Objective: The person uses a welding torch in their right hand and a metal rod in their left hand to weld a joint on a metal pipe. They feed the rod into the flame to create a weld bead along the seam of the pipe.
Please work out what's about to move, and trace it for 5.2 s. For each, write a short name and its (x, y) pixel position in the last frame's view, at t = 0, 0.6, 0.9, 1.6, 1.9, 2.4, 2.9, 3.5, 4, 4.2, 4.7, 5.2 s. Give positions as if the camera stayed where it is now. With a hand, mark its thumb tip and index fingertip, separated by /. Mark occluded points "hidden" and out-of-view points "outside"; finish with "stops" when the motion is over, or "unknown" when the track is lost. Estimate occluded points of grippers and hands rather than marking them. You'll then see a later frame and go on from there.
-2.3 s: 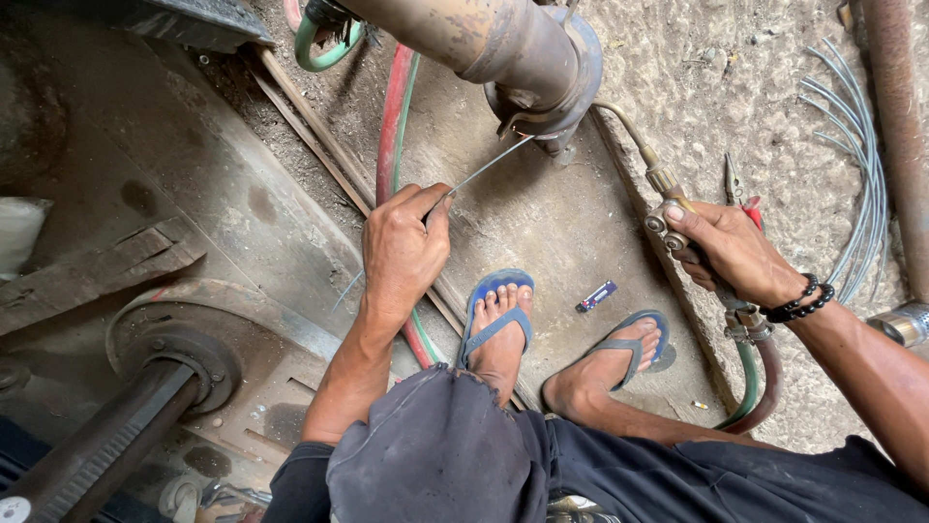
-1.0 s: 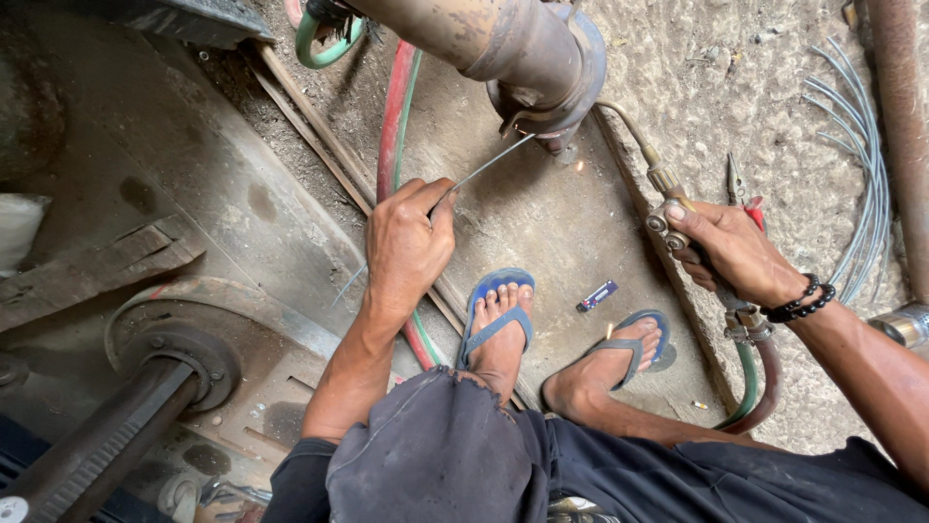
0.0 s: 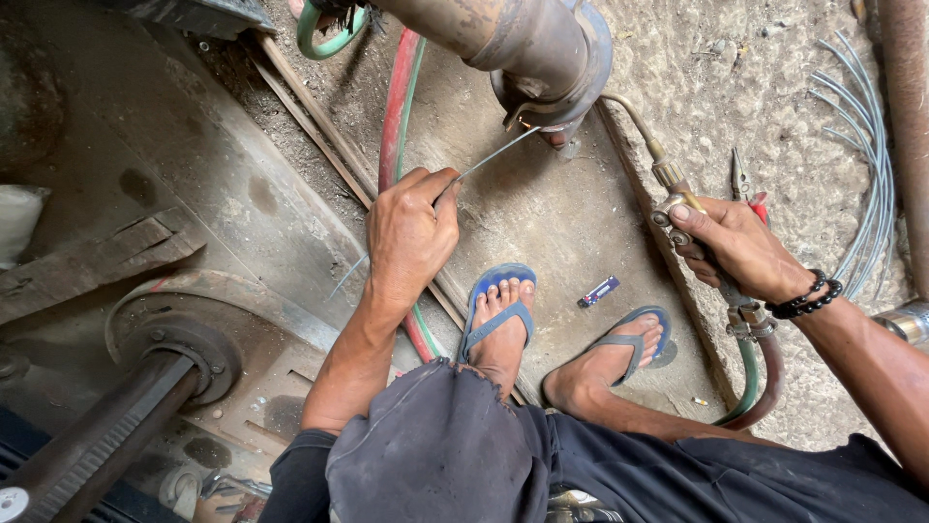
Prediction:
brass gas welding torch: (676, 189) (675, 188) (682, 193) (670, 201) (658, 209) (654, 212) stops
left hand: (453, 186)/(459, 176) (455, 185)/(460, 173) (453, 184)/(459, 174) (435, 192)/(444, 173) (435, 182)/(445, 174) (435, 178)/(448, 173) (441, 178)/(451, 172) (442, 177)/(452, 171) (448, 178)/(456, 172) stops
right hand: (672, 211)/(697, 233) (666, 210)/(694, 244) (684, 207)/(682, 243) (672, 213)/(662, 255) (660, 213)/(649, 253) (649, 228)/(643, 258) stops

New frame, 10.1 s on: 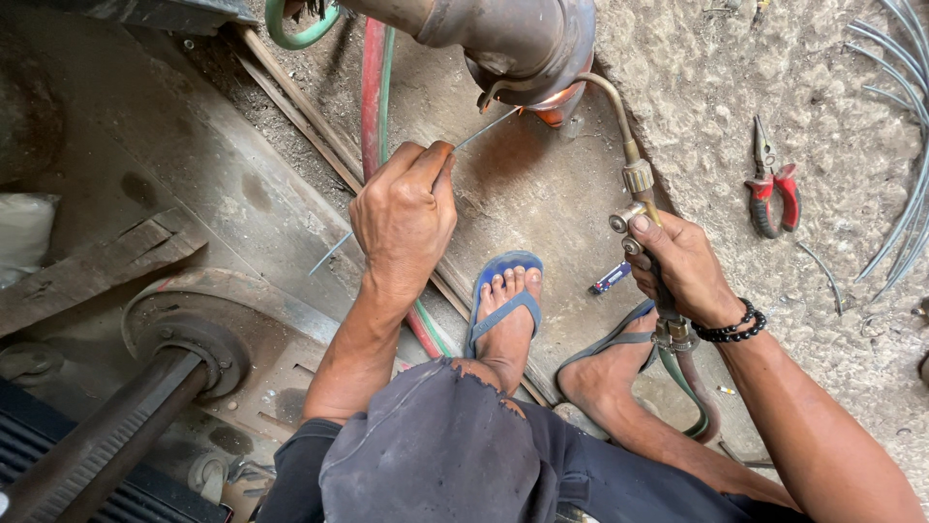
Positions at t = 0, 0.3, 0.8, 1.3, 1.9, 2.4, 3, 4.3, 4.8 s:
brass gas welding torch: (643, 198) (641, 201) (631, 207) stops
thin metal filler rod: (451, 150) (449, 157) (418, 176) (429, 178) (433, 176) (434, 174) (435, 173) (447, 168) (432, 176)
left hand: (443, 153)/(453, 146) (443, 159)/(452, 149) (413, 179)/(421, 173) (424, 181)/(429, 177) (428, 178)/(433, 173) (428, 178)/(433, 173) (429, 177)/(434, 172) (444, 172)/(449, 167) (427, 179)/(435, 173)

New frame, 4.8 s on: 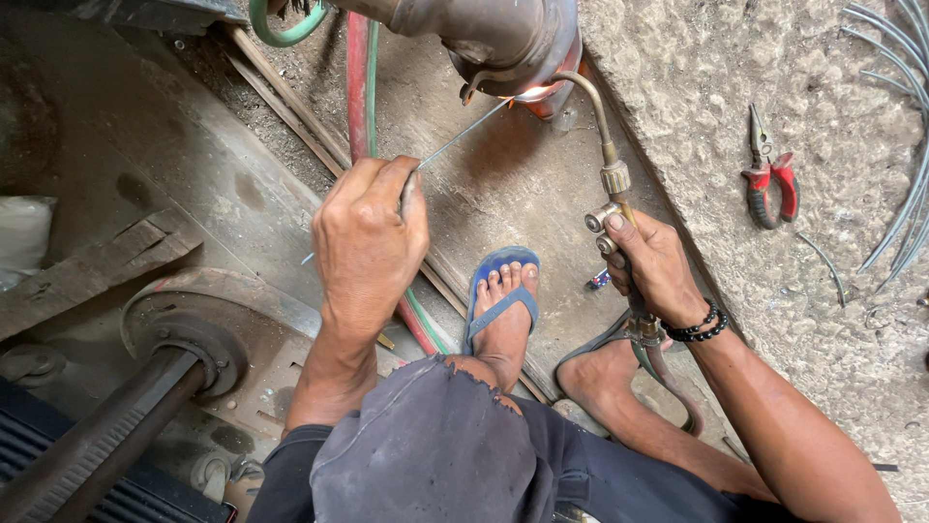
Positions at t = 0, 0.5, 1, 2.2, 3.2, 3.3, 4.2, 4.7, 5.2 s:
brass gas welding torch: (618, 199) (617, 200) (619, 198) (618, 199) (608, 205) (605, 208) (579, 219) stops
left hand: (411, 170)/(420, 163) (413, 168)/(420, 163) (415, 168)/(422, 166) (425, 168)/(430, 164) (427, 169)/(432, 165) (426, 169)/(434, 164) (425, 181)/(436, 173) (413, 188)/(422, 181) (418, 186)/(426, 180)
right hand: (613, 217)/(610, 249) (610, 216)/(607, 248) (612, 214)/(607, 247) (612, 216)/(606, 247) (599, 221)/(594, 251) (595, 226)/(588, 255) (571, 229)/(555, 250) stops

